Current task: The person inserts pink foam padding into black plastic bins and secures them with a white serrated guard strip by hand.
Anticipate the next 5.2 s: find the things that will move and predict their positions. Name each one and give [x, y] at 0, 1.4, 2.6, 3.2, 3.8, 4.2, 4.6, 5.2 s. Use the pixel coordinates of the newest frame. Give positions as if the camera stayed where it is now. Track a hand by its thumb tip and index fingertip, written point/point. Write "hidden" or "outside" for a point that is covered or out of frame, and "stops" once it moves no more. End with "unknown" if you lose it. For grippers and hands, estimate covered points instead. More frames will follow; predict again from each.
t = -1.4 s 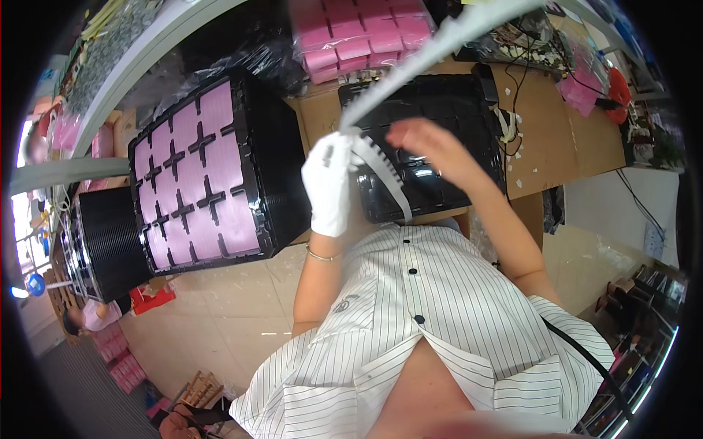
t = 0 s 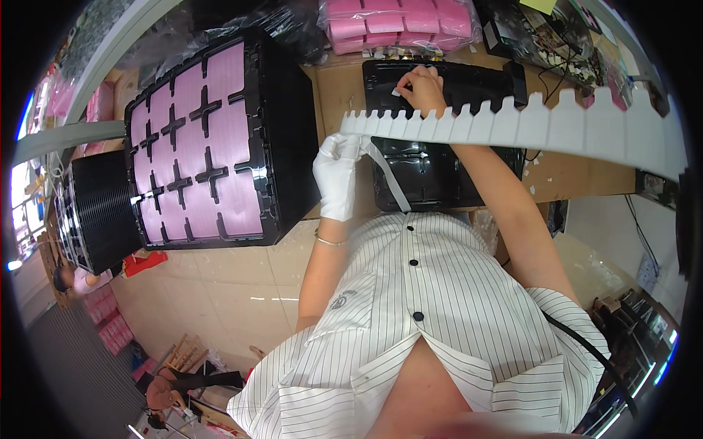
white serrated adhesive strip: [423, 128] [409, 72] [402, 68] [433, 76] [429, 102] [420, 94] [410, 87] [362, 94]
left hand: [356, 139]/[354, 136] [390, 84]/[389, 79] [381, 84]/[387, 85] [405, 74]/[406, 74] [389, 108]/[388, 103] [393, 120]/[392, 115] [392, 120]/[391, 114] [390, 156]/[386, 146]
right hand: [400, 90]/[404, 86] [411, 102]/[404, 93] [411, 102]/[397, 91] [428, 103]/[421, 98] [488, 98]/[490, 96] [494, 93]/[498, 93] [493, 90]/[499, 92] [461, 146]/[452, 145]

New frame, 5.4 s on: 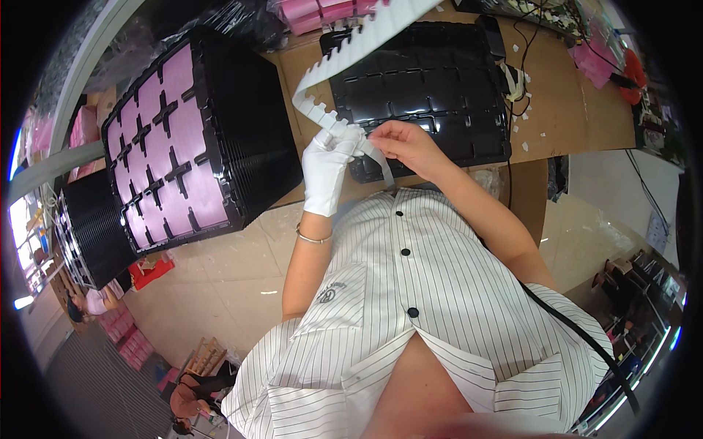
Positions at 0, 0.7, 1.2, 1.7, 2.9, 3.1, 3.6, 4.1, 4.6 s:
white serrated adhesive strip: [314, 77] [320, 145] [326, 151] [328, 144] [345, 129] [375, 121] [403, 87] [408, 77] [400, 73]
left hand: [354, 131]/[352, 123] [324, 161]/[328, 157] [333, 163]/[336, 157] [336, 158]/[337, 153] [366, 148]/[367, 144] [371, 145]/[372, 142] [374, 138]/[376, 136] [382, 140]/[383, 140] [380, 143]/[381, 139]
right hand: [377, 138]/[372, 140] [384, 148]/[385, 145] [385, 139]/[393, 138] [386, 153]/[393, 146] [388, 147]/[385, 147] [387, 155]/[389, 151] [472, 135]/[474, 133] [478, 133]/[484, 135] [485, 141]/[486, 137]

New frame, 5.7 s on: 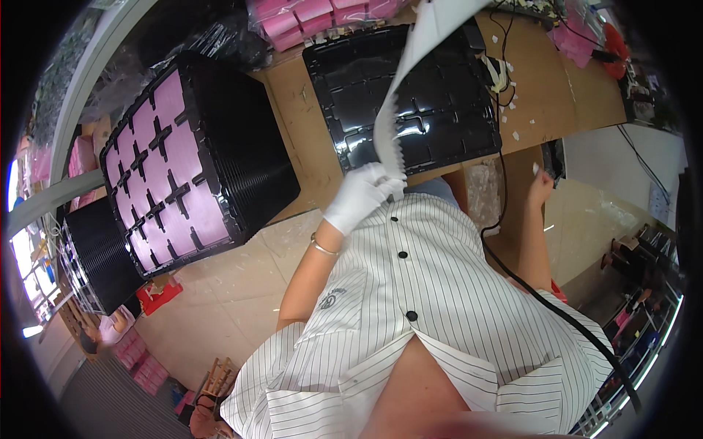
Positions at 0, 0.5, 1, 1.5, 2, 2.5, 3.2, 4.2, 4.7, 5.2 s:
white serrated adhesive strip: [387, 119] [456, 50] stops
pink foam sheet: hidden hidden hidden hidden [324, 3] [365, 59] [404, 101] stops
left hand: [394, 183]/[396, 175] [356, 136]/[369, 115] [352, 106]/[357, 97] [352, 62]/[354, 53] [353, 12]/outside [309, 94]/[306, 88] [368, 155]/[350, 128] [370, 77]/[366, 61] [359, 114]/[359, 100] [363, 152]/[337, 105]
right hand: [534, 167]/[536, 171] [508, 71]/[509, 65] outside outside outside [446, 65]/[446, 62] [479, 130]/[488, 124] [425, 62]/[425, 55] [456, 88]/[452, 77] [479, 129]/[473, 87]

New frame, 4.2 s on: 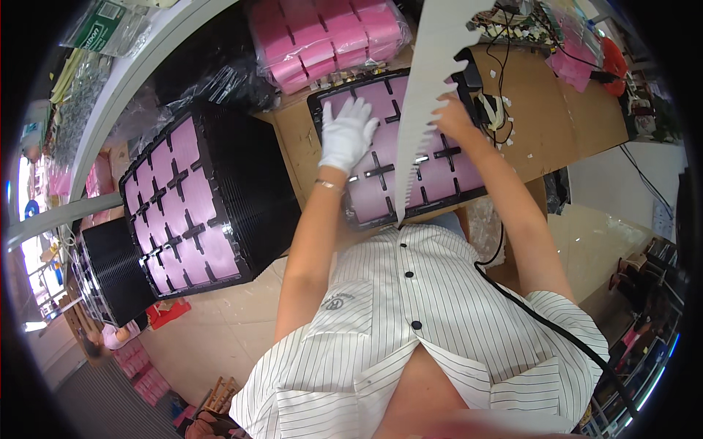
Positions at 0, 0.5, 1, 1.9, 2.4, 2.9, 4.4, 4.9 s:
white serrated adhesive strip: [414, 121] [414, 121] [414, 121] [414, 121] [414, 121] [414, 121] [327, 124] [326, 136]
black plastic tray: [401, 147] [401, 147] [403, 144] [224, 172] [174, 204] stops
pink foam sheet: [401, 147] [402, 147] [403, 144] [223, 170] [174, 204] stops
left hand: [373, 122]/[370, 106] [361, 159]/[362, 145] [365, 195]/[341, 151] [160, 262]/[147, 253] [233, 214]/[192, 180] [244, 225]/[223, 178] [307, 161]/[312, 156] [306, 161]/[310, 154]
right hand: [425, 106]/[426, 98] [455, 131]/[451, 120] [476, 170]/[470, 130] [537, 138]/[540, 124] [509, 122]/[513, 106] [486, 134]/[487, 111] [352, 109]/[354, 106] [347, 119]/[351, 116]

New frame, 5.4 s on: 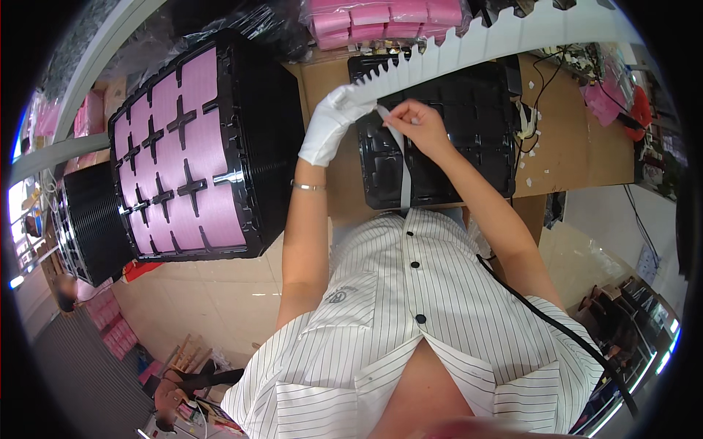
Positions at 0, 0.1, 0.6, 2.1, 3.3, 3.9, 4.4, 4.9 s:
white serrated adhesive strip: [390, 81] [393, 69] [423, 69] [405, 80] [415, 103] [418, 106] [409, 114] [389, 137]
left hand: [366, 103]/[366, 90] [371, 91]/[369, 79] [401, 68]/[389, 44] [370, 80]/[373, 75] [384, 119]/[385, 119] [387, 125]/[388, 124] [380, 132]/[378, 129] [380, 165]/[382, 162]
right hand: [388, 120]/[388, 116] [394, 102]/[394, 96] [399, 90]/[398, 84] [404, 85]/[396, 79] [485, 90]/[486, 88] [478, 81]/[484, 81] [481, 90]/[483, 89] [398, 172]/[395, 169]

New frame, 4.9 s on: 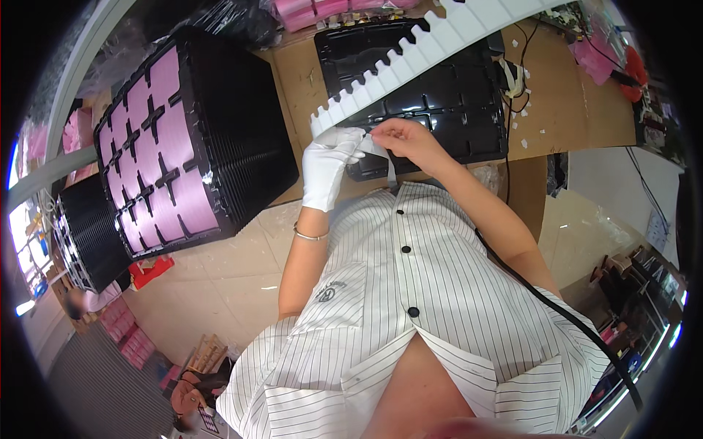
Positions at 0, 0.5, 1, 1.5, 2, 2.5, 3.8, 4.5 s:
white serrated adhesive strip: [357, 101] [355, 115] [362, 123] [363, 117] [359, 118] [357, 120] [374, 90] [354, 81]
left hand: [355, 134]/[358, 130] [336, 153]/[336, 149] [337, 162]/[337, 159] [339, 157]/[340, 152] [343, 153]/[342, 150] [341, 154]/[341, 149] [382, 137]/[381, 134] [376, 138]/[378, 134]
right hand: [377, 140]/[374, 136] [375, 165]/[373, 161] [381, 134]/[386, 132] [387, 160]/[387, 159] [380, 139]/[386, 136] [391, 155]/[392, 152] [482, 123]/[487, 123] [482, 134]/[484, 132]

